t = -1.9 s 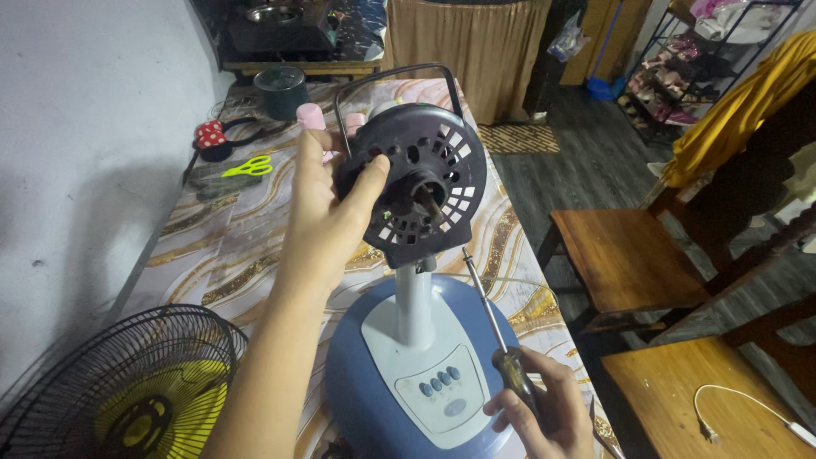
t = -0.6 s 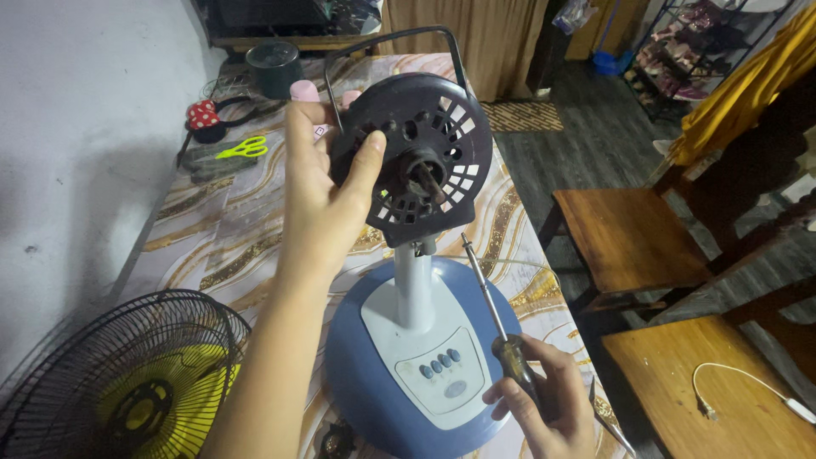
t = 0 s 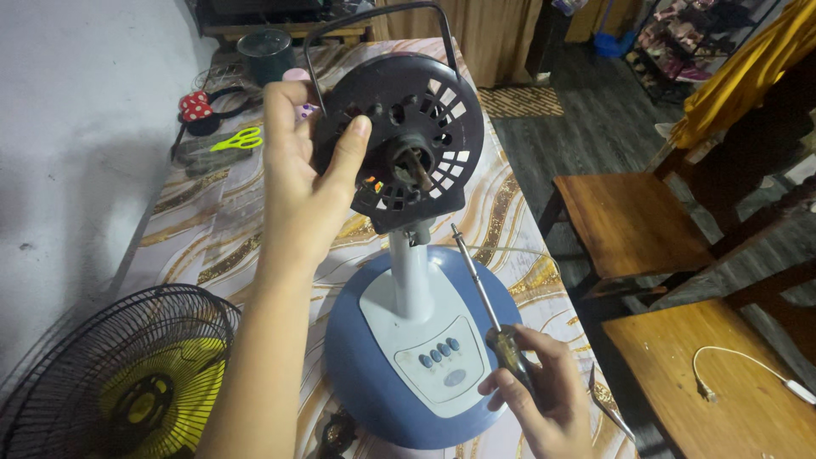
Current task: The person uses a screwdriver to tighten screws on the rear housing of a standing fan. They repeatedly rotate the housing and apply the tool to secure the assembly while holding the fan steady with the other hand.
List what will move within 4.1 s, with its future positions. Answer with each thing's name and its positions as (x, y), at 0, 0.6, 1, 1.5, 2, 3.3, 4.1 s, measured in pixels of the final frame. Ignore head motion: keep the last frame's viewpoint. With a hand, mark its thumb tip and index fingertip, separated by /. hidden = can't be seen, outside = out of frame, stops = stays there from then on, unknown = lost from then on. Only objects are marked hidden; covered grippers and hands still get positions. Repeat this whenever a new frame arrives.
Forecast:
screwdriver with dark amber handle: (501, 335) (500, 310) (537, 287) (536, 285) (529, 289) (524, 275) (532, 249)
small metal screw: (454, 229) (434, 200) (476, 173) (476, 171) (469, 175) (457, 154) (449, 135)
right hand: (505, 379)/(519, 332) (509, 357)/(521, 312) (548, 335)/(562, 295) (546, 329)/(560, 287) (539, 330)/(552, 292) (536, 322)/(550, 269) (545, 297)/(559, 255)

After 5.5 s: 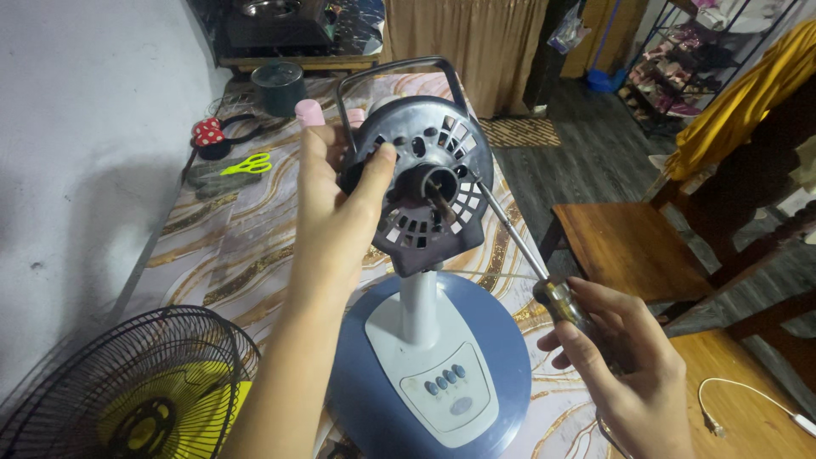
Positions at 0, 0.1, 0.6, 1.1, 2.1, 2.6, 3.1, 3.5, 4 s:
screwdriver with dark amber handle: (549, 286) (549, 286) (555, 290) (565, 300) (565, 306) stops
small metal screw: (476, 177) (477, 177) (482, 177) (489, 175) (487, 180) (488, 181) (491, 183) (493, 185) (499, 190)
left hand: (387, 146)/(371, 133) (384, 143)/(373, 137) (379, 146)/(364, 130) (376, 157)/(355, 130) (373, 142)/(356, 122) (379, 143)/(356, 119) (382, 148)/(354, 119) (383, 148)/(356, 122) (381, 147)/(353, 126)
right hand: (565, 329)/(573, 290) (566, 331)/(573, 292) (573, 336)/(584, 298) (586, 345)/(596, 306) (588, 353)/(596, 315) (586, 354)/(595, 316) (588, 355)/(597, 315) (588, 354)/(598, 313) (590, 355)/(595, 318)

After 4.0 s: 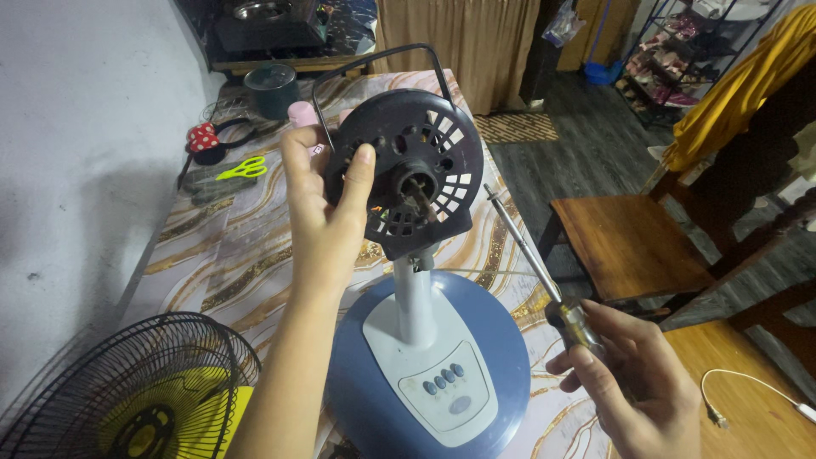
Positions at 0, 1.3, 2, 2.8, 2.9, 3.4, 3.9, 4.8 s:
screwdriver with dark amber handle: (561, 307) (512, 223) (455, 181) (434, 162) (453, 165) (474, 178) (466, 168) (459, 162)
small metal screw: (488, 190) (407, 151) (400, 146) hidden hidden hidden hidden hidden
left hand: (365, 151)/(337, 130) (368, 154)/(341, 140) (374, 147)/(345, 141) (373, 143)/(344, 138) (376, 139)/(345, 133) (369, 137)/(341, 127) (371, 137)/(342, 129) (378, 134)/(352, 126)
right hand: (583, 353)/(587, 316) (538, 279)/(540, 223) (469, 212)/(483, 180) (534, 209)/(472, 124) (504, 222)/(511, 165) (481, 253)/(487, 188) (475, 213)/(525, 221) (520, 187)/(461, 106)

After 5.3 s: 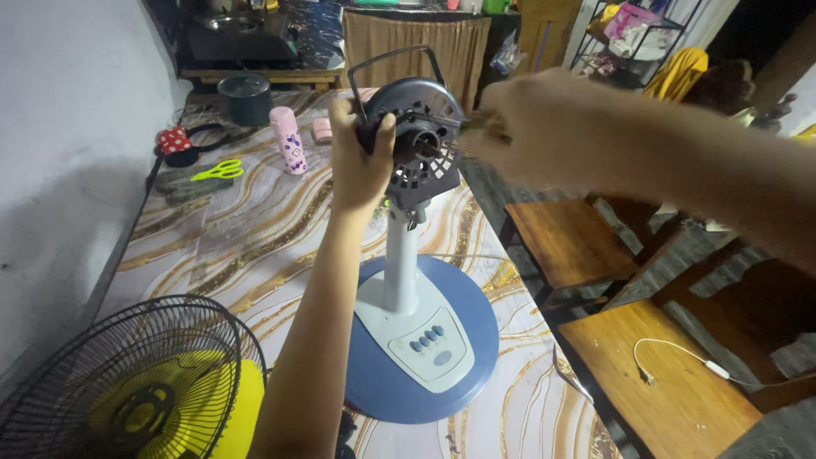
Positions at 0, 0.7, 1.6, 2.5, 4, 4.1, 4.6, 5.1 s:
screwdriver with dark amber handle: (469, 125) (481, 129) (475, 121) (557, 115) (509, 121) (509, 120) (516, 129) (530, 176)
left hand: (391, 117)/(371, 102) (392, 117)/(372, 102) (392, 116)/(372, 100) (392, 116)/(372, 105) (397, 123)/(377, 110) (396, 125)/(374, 111) (408, 120)/(377, 104) (398, 131)/(372, 116)
right hand: (483, 153)/(506, 153) (468, 125)/(489, 160) (482, 146)/(507, 148) (511, 163)/(527, 152) (466, 155)/(479, 144) (467, 154)/(478, 143) (477, 156)/(486, 150) (498, 207)/(507, 201)

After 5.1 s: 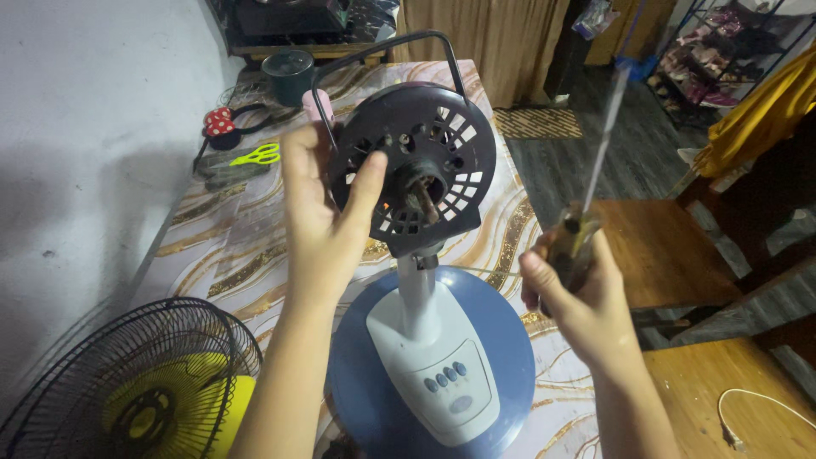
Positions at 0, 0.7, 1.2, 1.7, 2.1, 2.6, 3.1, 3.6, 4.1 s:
screwdriver with dark amber handle: (581, 219) (546, 195) (547, 194) (546, 192) (542, 194) (542, 194) (545, 194) (551, 200) (535, 383)
left hand: (377, 158)/(342, 136) (380, 210)/(334, 168) (384, 208)/(337, 168) (365, 202)/(333, 167) (358, 197)/(330, 161) (359, 198)/(334, 167) (370, 203)/(335, 166) (365, 227)/(301, 174) (398, 445)/(394, 423)
right hand: (528, 259)/(543, 248) (478, 229)/(508, 216) (476, 229)/(505, 215) (477, 228)/(503, 216) (474, 230)/(499, 218) (474, 227)/(499, 215) (478, 227)/(501, 213) (486, 235)/(509, 222) (501, 420)/(517, 406)

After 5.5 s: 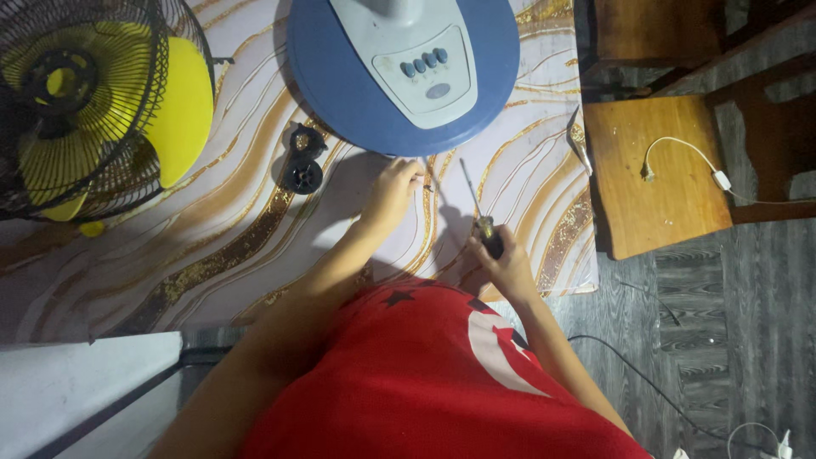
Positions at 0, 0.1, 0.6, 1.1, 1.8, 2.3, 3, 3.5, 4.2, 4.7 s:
screwdriver with dark amber handle: (482, 221) (479, 222) (455, 217) (463, 194) outside outside outside outside outside outside
small metal screw: (420, 177) (416, 176) (408, 152) (407, 107) outside outside outside outside outside outside
left hand: (420, 182)/(420, 175) (417, 178)/(417, 169) (398, 150)/(404, 143) (395, 107)/(404, 101) outside outside unknown
right hand: (473, 242)/(488, 239) (472, 241)/(483, 240) (456, 232)/(463, 228) (465, 214)/(465, 209) (577, 95)/outside outside outside outside outside outside

